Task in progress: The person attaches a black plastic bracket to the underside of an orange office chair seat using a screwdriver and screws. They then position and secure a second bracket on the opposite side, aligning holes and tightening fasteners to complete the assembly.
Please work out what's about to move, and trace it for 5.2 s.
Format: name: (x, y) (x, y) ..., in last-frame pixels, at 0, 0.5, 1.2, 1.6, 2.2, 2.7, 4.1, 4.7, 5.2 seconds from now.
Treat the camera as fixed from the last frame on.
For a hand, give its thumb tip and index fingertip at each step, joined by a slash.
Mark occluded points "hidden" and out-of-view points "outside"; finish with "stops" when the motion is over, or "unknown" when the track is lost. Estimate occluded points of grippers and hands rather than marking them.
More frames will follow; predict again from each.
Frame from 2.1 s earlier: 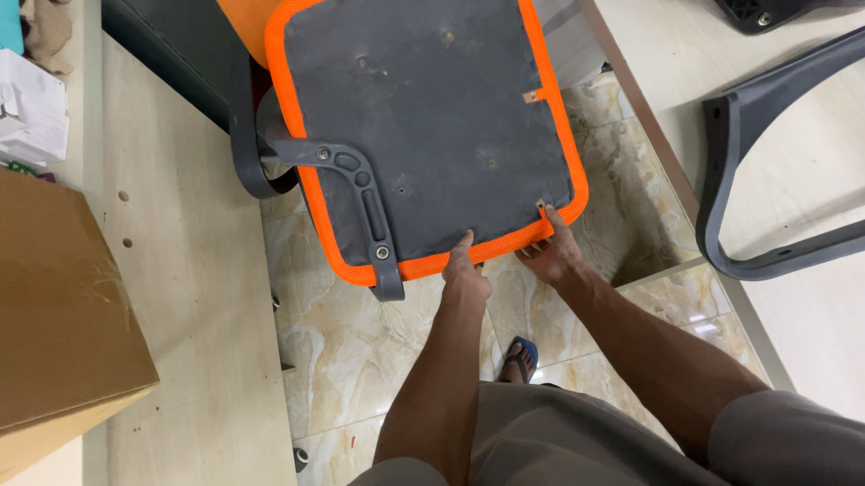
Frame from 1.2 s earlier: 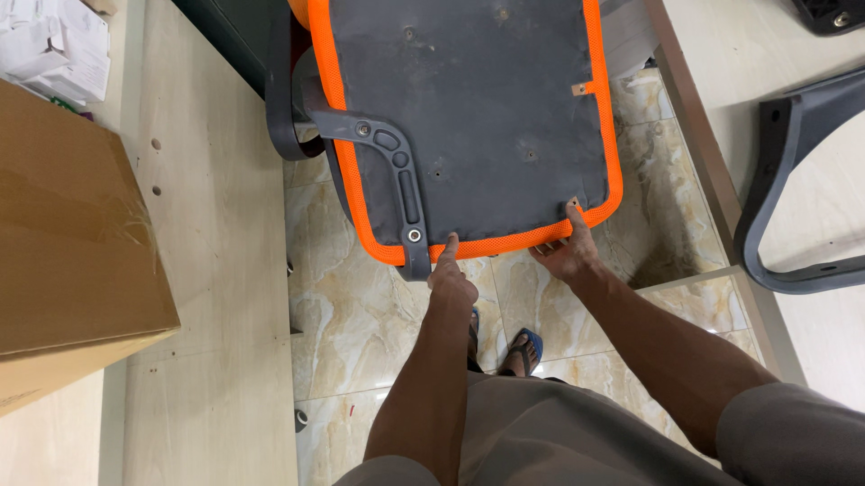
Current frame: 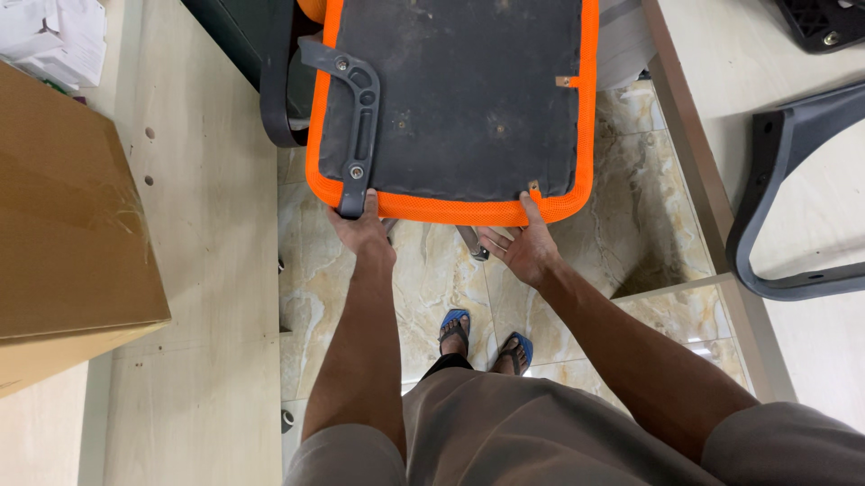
left hand: (374, 196)/(332, 200) (382, 206)/(330, 226) (542, 206)/(535, 207) (755, 251)/(749, 246) outside outside outside outside outside
right hand: (524, 194)/(504, 202) (541, 200)/(523, 209) (643, 206)/(638, 210) outside/(848, 272) outside outside outside outside outside

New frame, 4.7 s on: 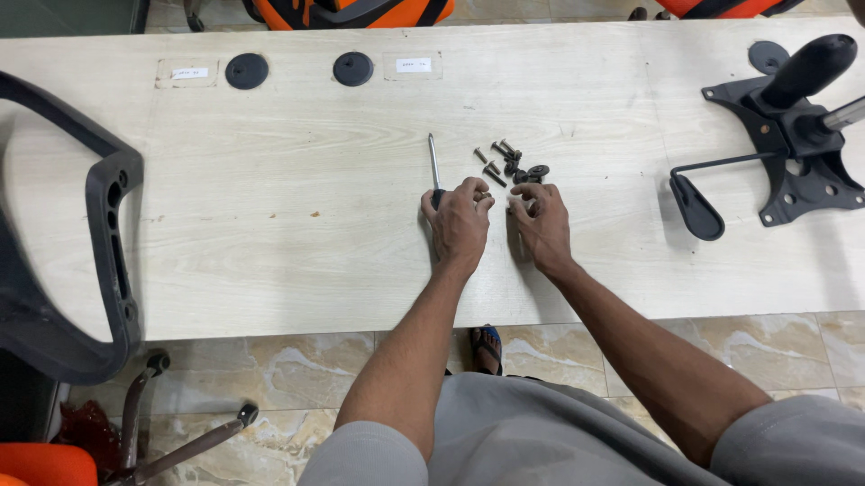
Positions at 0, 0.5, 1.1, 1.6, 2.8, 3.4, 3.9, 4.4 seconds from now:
black plastic armrest bracket: (65, 227) (65, 227) (65, 227) (65, 227) (65, 227) (65, 227) (7, 221) outside
dark metal screw: (493, 174) (494, 178) (494, 181) (456, 203) hidden hidden hidden hidden
left hand: (492, 203)/(485, 195) (469, 187)/(463, 187) (468, 190)/(468, 177) (426, 196)/(429, 204) (246, 303)/(266, 285) (69, 420)/(68, 410) (4, 477)/outside outside
right hand: (510, 200)/(514, 195) (498, 181)/(504, 180) (500, 195)/(495, 188) (459, 211)/(454, 210) (304, 297)/(303, 276) (104, 345)/(138, 312) (54, 322)/(49, 302) outside

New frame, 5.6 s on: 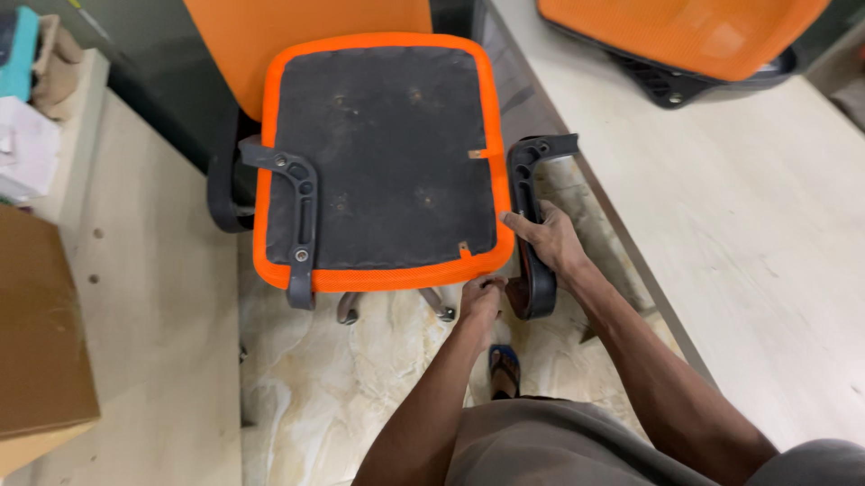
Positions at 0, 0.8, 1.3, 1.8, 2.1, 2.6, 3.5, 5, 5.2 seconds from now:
black plastic armrest bracket: (532, 209) (493, 186) (488, 189) (481, 188) (467, 185) (484, 183) (479, 186) (478, 175) (476, 168)
left hand: (502, 278)/(506, 281) (461, 239)/(464, 250) (460, 236)/(472, 244) (443, 210)/(451, 221) (452, 196)/(446, 214) (471, 202)/(460, 207) (464, 196)/(457, 209) (420, 231)/(427, 250) (419, 229)/(426, 249)
right hand: (503, 213)/(515, 215) (468, 209)/(500, 187) (467, 218)/(491, 190) (456, 213)/(484, 191) (500, 235)/(515, 245) (494, 224)/(481, 241) (491, 255)/(471, 258) (502, 229)/(481, 238) (498, 221)/(501, 229)

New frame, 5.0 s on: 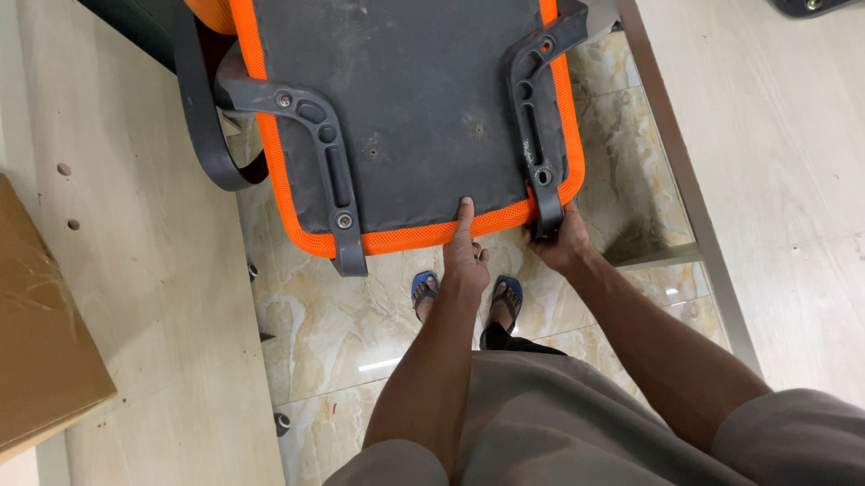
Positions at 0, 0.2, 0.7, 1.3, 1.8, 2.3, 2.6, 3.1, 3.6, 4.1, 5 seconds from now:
orange-edged chair seat: (408, 101) (410, 97) (411, 92) (410, 94) (402, 96) (412, 95) (416, 91) (412, 90) (413, 89) (421, 66) (432, 57)
left hand: (466, 200)/(467, 216) (465, 197)/(468, 215) (464, 193)/(474, 215) (465, 195)/(474, 216) (466, 194)/(476, 220) (471, 201)/(473, 227) (469, 203)/(470, 227) (468, 202)/(470, 225) (468, 201)/(471, 225) (468, 202)/(475, 229) (503, 212)/(511, 210)
right hand: (562, 190)/(534, 199) (570, 190)/(563, 191) (521, 211)/(555, 184) (510, 217)/(546, 187) (533, 204)/(562, 182) (563, 186)/(593, 182) (513, 191)/(589, 157) (517, 191)/(591, 158) (520, 191)/(589, 159) (555, 172)/(589, 163) (572, 164)/(583, 164)

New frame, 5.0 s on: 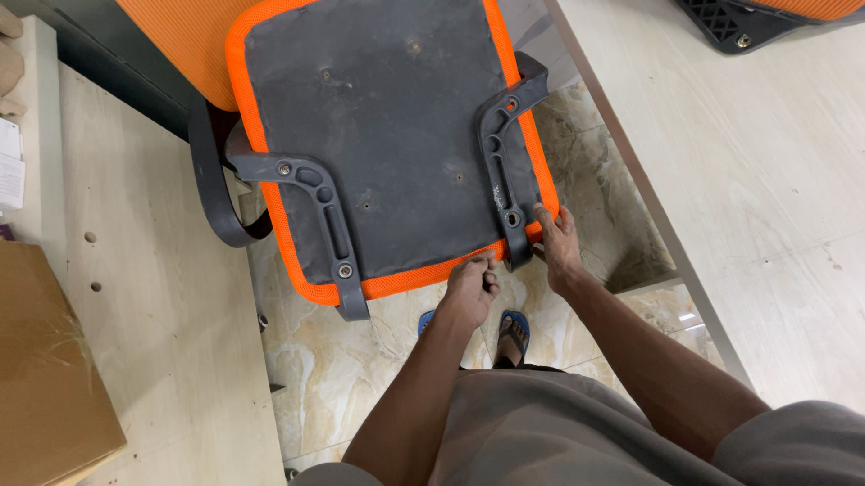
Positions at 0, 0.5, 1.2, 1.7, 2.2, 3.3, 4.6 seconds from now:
left hand: (484, 256)/(491, 254) (477, 228)/(484, 229) (478, 200)/(484, 201) (496, 199)/(503, 199) (476, 198)/(493, 198) (468, 178)/(494, 198) (515, 189)/(522, 183)
right hand: (539, 207)/(553, 205) (542, 210)/(560, 209) (506, 206)/(505, 206) (504, 199)/(505, 199) (515, 200)/(509, 196) (507, 204)/(503, 207) (529, 199)/(520, 198)

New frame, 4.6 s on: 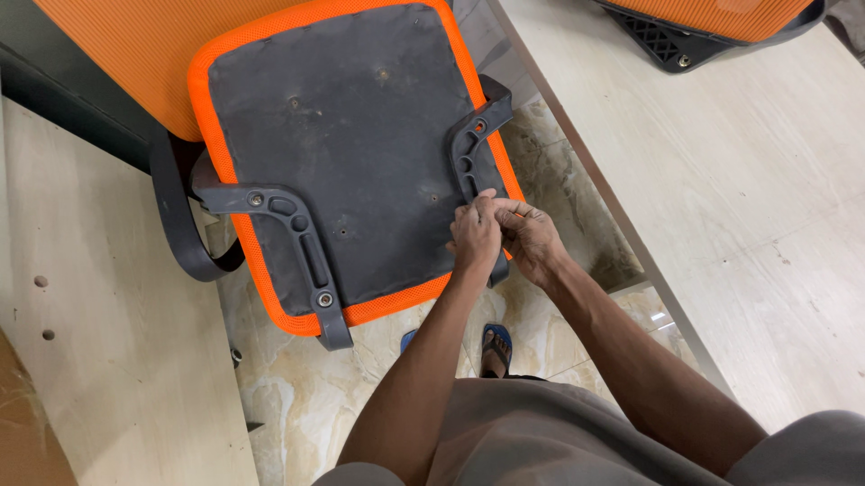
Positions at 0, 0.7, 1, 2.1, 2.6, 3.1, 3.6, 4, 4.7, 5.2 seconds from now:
black plastic armrest bracket: (469, 175) (469, 175) (469, 175) (469, 175) (434, 189) stops
dark metal screw: hidden hidden (500, 195) (502, 218) (508, 230) (501, 228) (483, 234) (464, 242) (461, 242) (456, 246)
left hand: (484, 198)/(491, 191) (493, 203)/(494, 204) (502, 199)/(498, 197) (489, 242)/(498, 242) (454, 262)/(418, 278) (463, 256)/(431, 274) (462, 256)/(433, 256) (462, 255)/(433, 257) (462, 254)/(440, 257) (463, 255)/(447, 260)
right hand: (498, 208)/(489, 208) (497, 207)/(500, 196) (507, 197)/(498, 200) (519, 216)/(513, 216) (520, 232)/(518, 231) (515, 226)/(504, 226) (493, 229)/(489, 232) (468, 238)/(468, 243) (461, 234)/(462, 237) (454, 245)/(458, 239)

